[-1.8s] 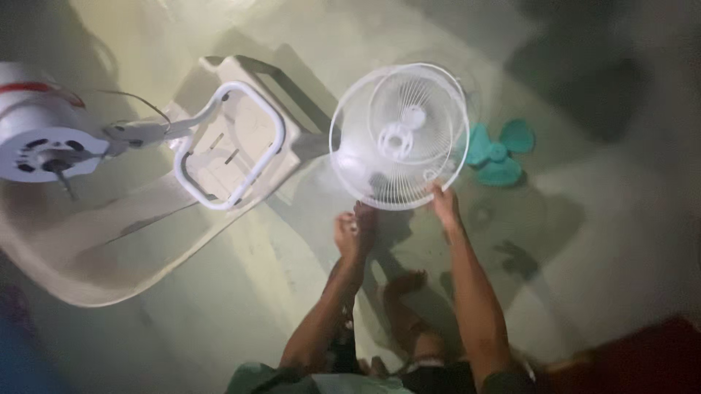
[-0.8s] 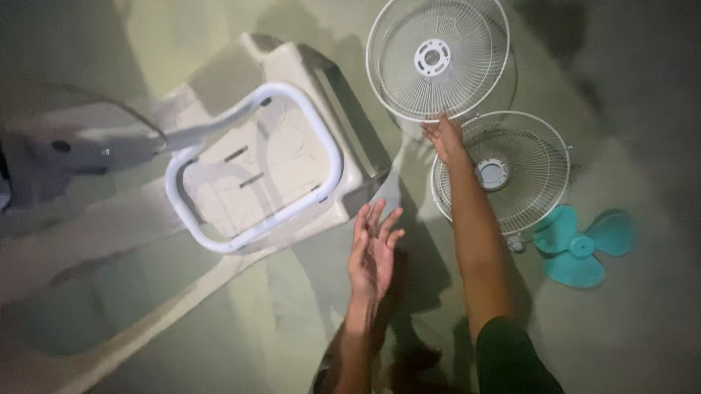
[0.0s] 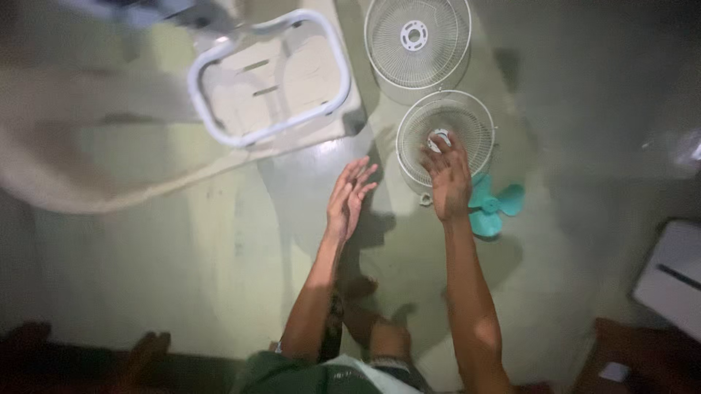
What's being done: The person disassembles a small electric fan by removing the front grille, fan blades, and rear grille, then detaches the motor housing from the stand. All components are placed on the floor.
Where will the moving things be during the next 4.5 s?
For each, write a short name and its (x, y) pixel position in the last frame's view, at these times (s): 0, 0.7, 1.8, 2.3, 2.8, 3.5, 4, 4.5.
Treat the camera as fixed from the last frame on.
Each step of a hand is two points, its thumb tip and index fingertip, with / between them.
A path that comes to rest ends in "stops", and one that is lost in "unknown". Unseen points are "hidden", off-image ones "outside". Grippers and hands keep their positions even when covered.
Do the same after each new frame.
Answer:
white fan motor with red stripe on stand: (142, 11) (142, 11) (142, 11) (142, 11) (268, 58) (257, 75) (276, 82) (270, 77)
thin power cord: outside outside outside outside (281, 76) outside (171, 112) (94, 151)
left hand: (350, 184)/(356, 159) (173, 335)/(180, 278) (58, 297)/(3, 235) (105, 183)/(80, 142) (130, 102)/(98, 42) outside (179, 150)/(185, 99) (165, 138)/(170, 127)
right hand: (454, 154)/(449, 135) (423, 371)/(404, 307) (286, 170)/(269, 119) (103, 83)/(58, 43) (154, 157)/(154, 149) (217, 206)/(202, 178) (253, 164)/(261, 151) (250, 156)/(245, 132)

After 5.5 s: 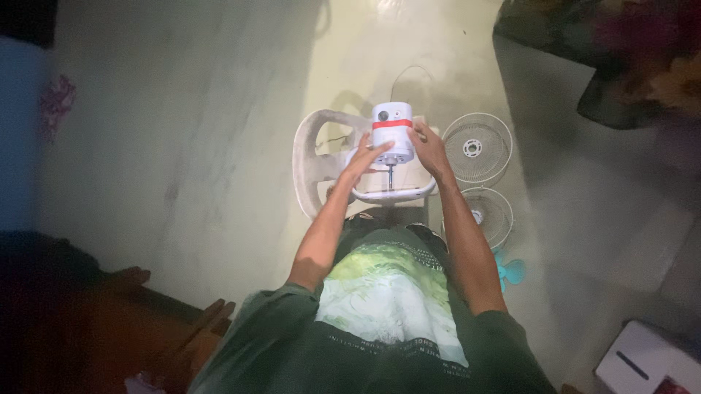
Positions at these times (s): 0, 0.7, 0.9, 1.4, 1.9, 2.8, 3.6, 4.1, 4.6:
white fan motor with red stripe on stand: (392, 131) (390, 133) (389, 133) (388, 135) (387, 133) (383, 144) stops
small white oscillation knob: (398, 114) (398, 114) (398, 114) (398, 114) (390, 120) (387, 132) (386, 133) (388, 137) hidden
left hand: (391, 146)/(365, 134) (391, 157)/(380, 136) (391, 159)/(377, 136) (391, 157)/(375, 138) (391, 156)/(373, 136) (395, 161)/(374, 142) (402, 156)/(356, 131) (401, 155)/(364, 124) (405, 155)/(367, 124)
right hand: (409, 131)/(417, 122) (397, 151)/(408, 126) (398, 152)/(410, 129) (400, 124)/(400, 110) (394, 126)/(398, 115) (393, 137)/(398, 129) (388, 135)/(397, 126) (387, 136)/(396, 131) (388, 136)/(397, 134)

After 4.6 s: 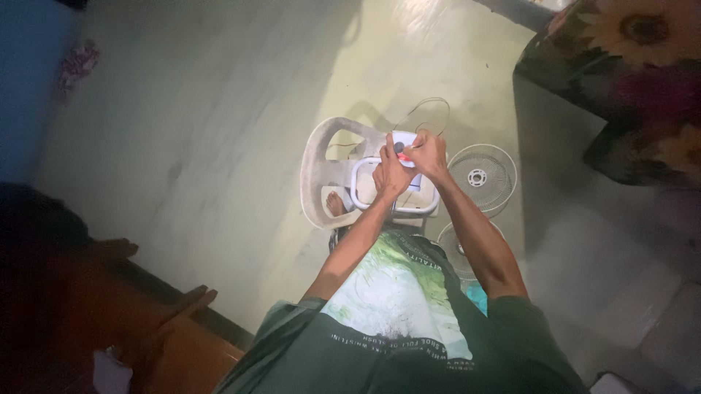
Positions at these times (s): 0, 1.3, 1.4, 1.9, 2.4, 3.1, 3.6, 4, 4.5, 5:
white fan motor with red stripe on stand: (405, 153) (404, 159) (404, 157) (402, 163) (400, 156) (396, 154) (394, 154) (392, 155) (388, 151) (386, 152)
small white oscillation knob: hidden hidden hidden (422, 131) (414, 151) (417, 152) (415, 147) (413, 148) (422, 152) (426, 169)
left hand: (421, 168)/(388, 134) (416, 174)/(383, 137) (416, 173)/(383, 135) (416, 173)/(382, 142) (417, 165)/(378, 132) (413, 160)/(373, 137) (412, 163)/(374, 137) (407, 165)/(373, 138) (405, 162)/(368, 136) (404, 164)/(367, 137)
right hand: (408, 148)/(417, 147) (405, 148)/(413, 155) (404, 152)/(412, 156) (425, 134)/(420, 146) (420, 152)/(420, 139) (410, 157)/(418, 148) (412, 155)/(414, 140) (415, 150)/(417, 142) (429, 150)/(418, 153) (419, 174)/(427, 162)

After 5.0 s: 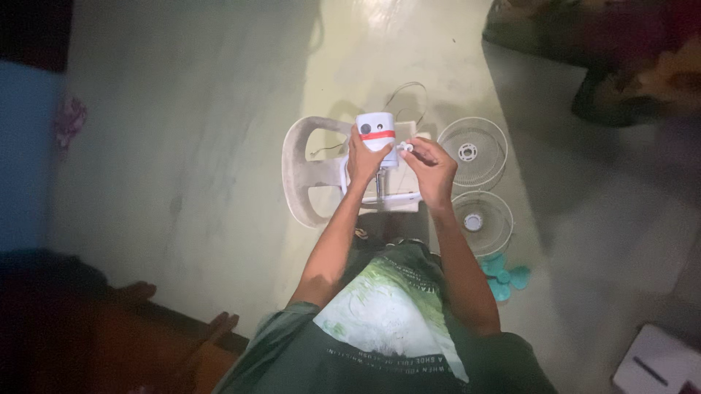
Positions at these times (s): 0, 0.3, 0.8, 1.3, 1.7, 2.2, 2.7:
white fan motor with red stripe on stand: (378, 137) (356, 138) (311, 89) stops
small white oscillation knob: (407, 148) (410, 165) (424, 221) (445, 212) (430, 191) (432, 187) (433, 184)
left hand: (392, 146)/(352, 123) (369, 149)/(338, 130) (305, 200)/(307, 198) (406, 230)/(406, 229) (412, 228)/(412, 224) (413, 214)/(414, 209) (408, 227)/(408, 223)
right hand: (404, 154)/(411, 141) (405, 167)/(411, 156) (422, 224)/(422, 222) (437, 220)/(438, 219) (424, 198)/(424, 197) (420, 192)/(422, 189) (417, 231)/(419, 229)

